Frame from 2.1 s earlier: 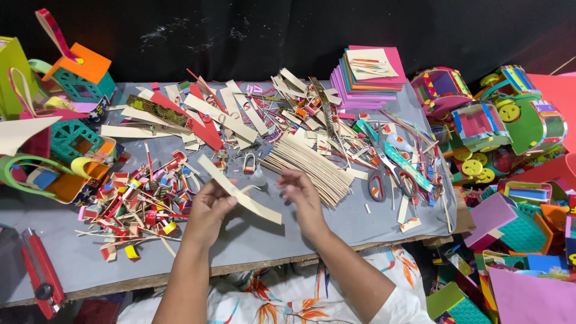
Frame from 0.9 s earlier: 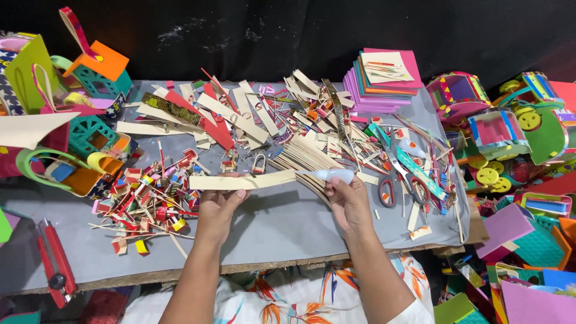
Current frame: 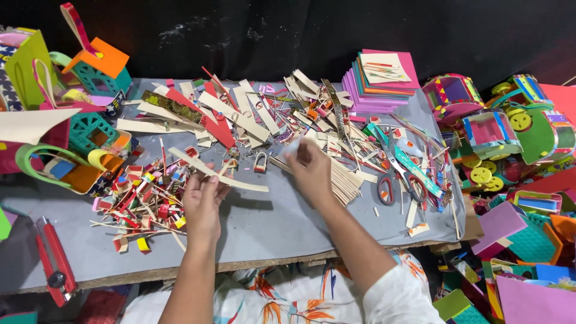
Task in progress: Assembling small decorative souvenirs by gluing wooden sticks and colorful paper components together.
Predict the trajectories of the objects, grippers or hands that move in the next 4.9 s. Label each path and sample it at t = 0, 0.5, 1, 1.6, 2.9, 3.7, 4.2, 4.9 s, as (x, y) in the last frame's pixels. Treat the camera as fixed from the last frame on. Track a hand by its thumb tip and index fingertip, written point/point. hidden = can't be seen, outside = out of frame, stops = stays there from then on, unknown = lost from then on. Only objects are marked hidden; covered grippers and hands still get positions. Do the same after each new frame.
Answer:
beige strip with colorful patterned back: (219, 177) (235, 181) (230, 180) (246, 187) (253, 193) (251, 187) stops
small white glue bottle: (292, 148) (278, 136) (278, 137) (278, 137) (278, 137) (277, 135) (311, 173) (321, 175)
small red and beige miniature swing: (261, 162) (261, 162) (260, 163) (283, 187) (263, 191) (260, 182) (261, 176) (258, 174)
left hand: (216, 177)/(212, 165) (231, 178)/(230, 167) (228, 177)/(227, 167) (241, 183)/(243, 171) (253, 190)/(257, 179) (247, 187)/(250, 174) (250, 191)/(247, 174) (249, 192)/(246, 175)
right hand: (283, 157)/(292, 142) (277, 144)/(279, 122) (266, 176)/(266, 167) (290, 189)/(285, 190) (278, 197)/(281, 181) (273, 141)/(275, 134) (310, 177)/(311, 151) (312, 180)/(314, 169)

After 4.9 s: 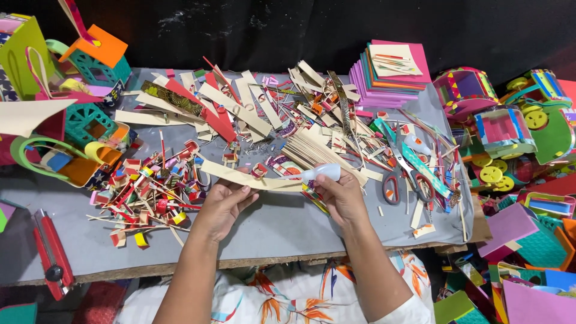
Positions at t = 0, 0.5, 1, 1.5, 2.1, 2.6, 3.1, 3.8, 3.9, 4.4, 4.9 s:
beige strip with colorful patterned back: (252, 181) (253, 182) (254, 182) (252, 183) (244, 177) (245, 177) (248, 179) (259, 190) (260, 192) (262, 197) (263, 198)
small white glue bottle: (324, 173) (316, 177) (315, 177) (324, 174) (281, 129) stops
small red and beige miniature swing: (259, 170) (261, 171) (261, 172) (259, 171) (251, 169) (252, 169) (254, 173) (269, 186) (269, 188) (268, 197) hidden
left hand: (250, 189)/(247, 171) (252, 189)/(249, 171) (253, 189)/(249, 172) (252, 190)/(249, 171) (243, 182)/(239, 167) (242, 182)/(240, 167) (247, 184)/(245, 168) (258, 191)/(263, 178) (258, 192)/(263, 180) (259, 193)/(264, 184) (261, 194)/(265, 184)
right hand: (315, 178)/(317, 166) (309, 177)/(310, 169) (308, 177)/(309, 169) (314, 176)/(319, 165) (279, 133)/(286, 118) (280, 136)/(281, 121) (285, 143)/(288, 108) (271, 186)/(275, 180) (267, 189)/(272, 184) (268, 193)/(267, 190) (269, 194)/(266, 193)

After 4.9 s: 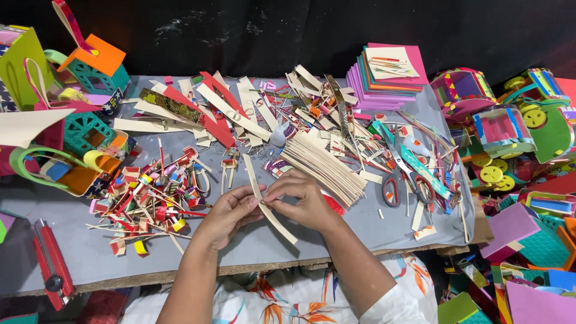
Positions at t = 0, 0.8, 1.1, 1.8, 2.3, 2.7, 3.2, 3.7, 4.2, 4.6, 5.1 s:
beige strip with colorful patterned back: (262, 203) (261, 205) (261, 206) (262, 209) (262, 208) (261, 208) (261, 207) (260, 206) (249, 205) (255, 193) (253, 185)
small red and beige miniature swing: hidden hidden hidden hidden hidden hidden hidden (267, 203) (263, 206) (258, 214) (263, 192)
left hand: (260, 200)/(264, 190) (258, 198)/(264, 192) (258, 198)/(264, 191) (261, 200)/(265, 192) (262, 201)/(266, 193) (261, 201)/(266, 193) (261, 201)/(266, 192) (258, 199)/(264, 191) (251, 201)/(253, 187) (250, 211)/(253, 191) (235, 209)/(236, 183)
right hand: (268, 200)/(265, 199) (268, 202)/(262, 201) (266, 203)/(263, 202) (266, 203)/(262, 205) (266, 203)/(264, 205) (266, 204)/(262, 205) (266, 204)/(262, 205) (268, 201)/(263, 196) (265, 217)/(263, 187) (272, 193)/(271, 180) (288, 181)/(287, 182)

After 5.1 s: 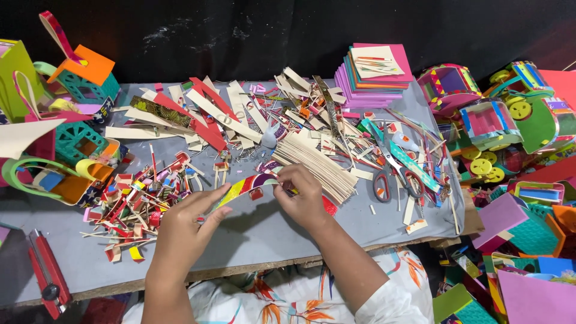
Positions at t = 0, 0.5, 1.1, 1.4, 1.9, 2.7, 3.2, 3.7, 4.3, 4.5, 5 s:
beige strip with colorful patterned back: (245, 186) (252, 187) (253, 185) (254, 184) (254, 184) (255, 181) (255, 183) (254, 184) (238, 183) (232, 198) (239, 188)
small red and beige miniature swing: (256, 193) (253, 199) (255, 195) (254, 194) (254, 193) (256, 192) (257, 192) (255, 194) (240, 192) (230, 216) (241, 208)
left hand: (228, 211)/(228, 185) (240, 200)/(239, 181) (242, 199)/(242, 184) (241, 197)/(241, 184) (243, 197)/(242, 184) (243, 197)/(242, 183) (243, 197)/(242, 183) (240, 198)/(240, 184) (197, 186)/(203, 191) (186, 183)/(193, 186) (191, 183)/(193, 179)
right hand: (280, 182)/(279, 183) (267, 194)/(264, 168) (269, 195)/(261, 174) (269, 195)/(260, 175) (270, 196)/(261, 176) (272, 197)/(263, 176) (271, 196)/(262, 173) (274, 194)/(263, 172) (275, 186)/(268, 188) (267, 199)/(260, 203) (278, 191)/(273, 183)

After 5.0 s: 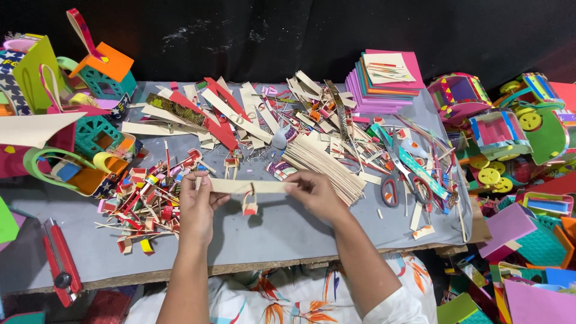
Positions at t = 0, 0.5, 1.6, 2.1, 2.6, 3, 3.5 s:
beige strip with colorful patterned back: (248, 186) (338, 107) (335, 89) stops
small red and beige miniature with stick legs: (231, 163) (231, 163) (236, 164) (195, 157) stops
bunch of red, beige and gold strips: (204, 116) (204, 116) (204, 116) (193, 112) (187, 107) stops
left hand: (202, 179)/(204, 175) (220, 182)/(221, 174) (252, 201)/(248, 186) (215, 192)/(198, 177) (216, 194)/(200, 177) (210, 192)/(194, 180) (210, 191)/(196, 181)
right hand: (286, 191)/(282, 183) (365, 140)/(368, 129) (262, 170)/(255, 166) (210, 136)/(225, 105) (203, 131)/(216, 107) (194, 141)/(203, 98) (201, 134)/(202, 100)

